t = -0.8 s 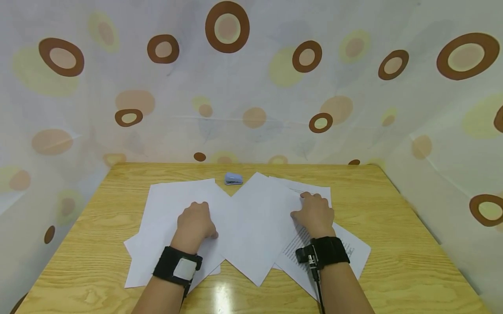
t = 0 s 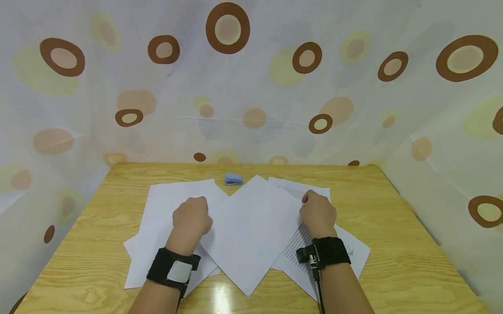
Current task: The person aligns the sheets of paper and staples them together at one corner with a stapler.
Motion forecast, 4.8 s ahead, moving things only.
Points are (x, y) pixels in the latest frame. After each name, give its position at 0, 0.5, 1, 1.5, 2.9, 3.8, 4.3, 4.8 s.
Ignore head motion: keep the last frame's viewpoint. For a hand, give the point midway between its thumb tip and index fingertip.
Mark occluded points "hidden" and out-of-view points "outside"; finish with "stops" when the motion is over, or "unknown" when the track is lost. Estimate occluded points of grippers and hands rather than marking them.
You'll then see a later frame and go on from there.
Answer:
blank white paper sheet: (251, 229) (248, 231) (246, 236) (242, 245) (232, 253) (233, 259) stops
left hand: (213, 214) (206, 218) (201, 230) (194, 241) (192, 271) (196, 289) (193, 293) (193, 288)
right hand: (309, 202) (308, 199) (303, 195) (294, 192) (270, 190) (263, 194) (266, 196) (274, 198)

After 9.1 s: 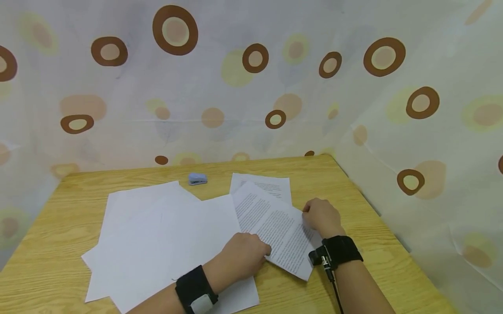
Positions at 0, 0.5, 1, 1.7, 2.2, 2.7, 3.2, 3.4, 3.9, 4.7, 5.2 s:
printed paper sheet: (279, 227) (282, 226) (287, 228) (295, 228) (289, 223) (277, 217) (266, 215) (261, 215) (248, 215) (226, 218) (217, 223)
left hand: (271, 252) (272, 251) (271, 249) (276, 241) (267, 233) (257, 226) (245, 226) (238, 227) (223, 229) (197, 234) (186, 239)
right hand: (310, 213) (318, 216) (328, 223) (338, 224) (333, 220) (321, 216) (311, 215) (305, 217) (294, 217) (273, 223) (264, 228)

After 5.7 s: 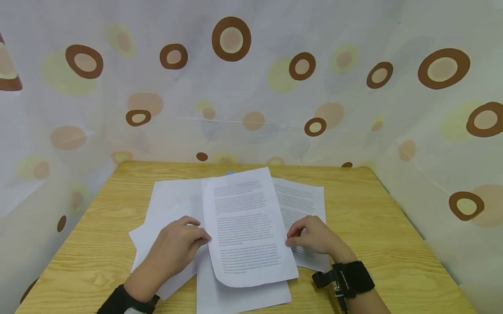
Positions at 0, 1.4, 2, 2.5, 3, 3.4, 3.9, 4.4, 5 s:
printed paper sheet: (246, 225) (240, 247) (237, 251) stops
left hand: (215, 237) (209, 256) (206, 258) (212, 246) (227, 231) (241, 221) (258, 201) (270, 196) (274, 195)
right hand: (291, 240) (287, 258) (290, 254) (297, 250) (306, 251) (314, 250) (322, 247) (326, 245) (329, 241)

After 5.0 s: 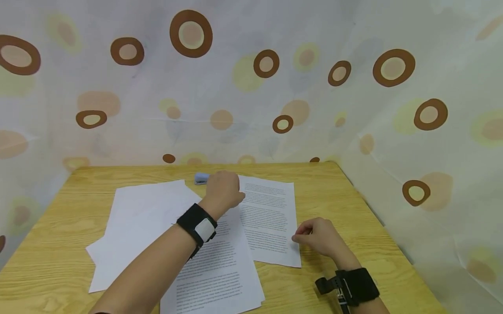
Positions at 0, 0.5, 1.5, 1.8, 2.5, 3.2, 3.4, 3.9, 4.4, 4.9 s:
printed paper sheet: (266, 218) (266, 218) (266, 218) (266, 218) (266, 218) (269, 217) (269, 217) (275, 215) (279, 210) (283, 204)
left hand: (245, 195) (247, 195) (248, 196) (247, 196) (246, 196) (247, 197) (248, 200) (246, 198) (252, 199) (257, 193)
right hand: (299, 235) (299, 235) (301, 231) (301, 232) (301, 233) (299, 235) (300, 233) (309, 234) (319, 220) (326, 213)

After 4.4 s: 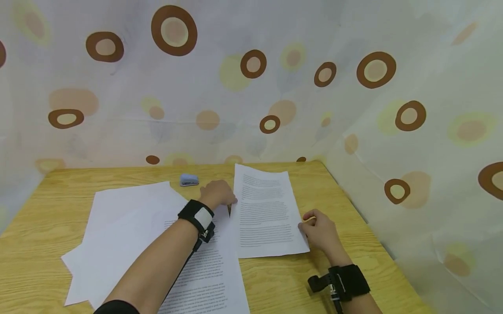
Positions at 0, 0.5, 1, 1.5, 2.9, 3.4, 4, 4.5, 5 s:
printed paper sheet: (266, 210) (271, 205) (266, 201) (253, 196) (213, 206) (203, 215) (196, 232) (193, 239) (194, 248)
left hand: (239, 200) (244, 194) (238, 187) (222, 181) (179, 193) (169, 204) (160, 220) (158, 226) (160, 236)
right hand: (306, 219) (313, 212) (309, 209) (296, 209) (260, 219) (252, 226) (244, 240) (241, 249) (241, 256)

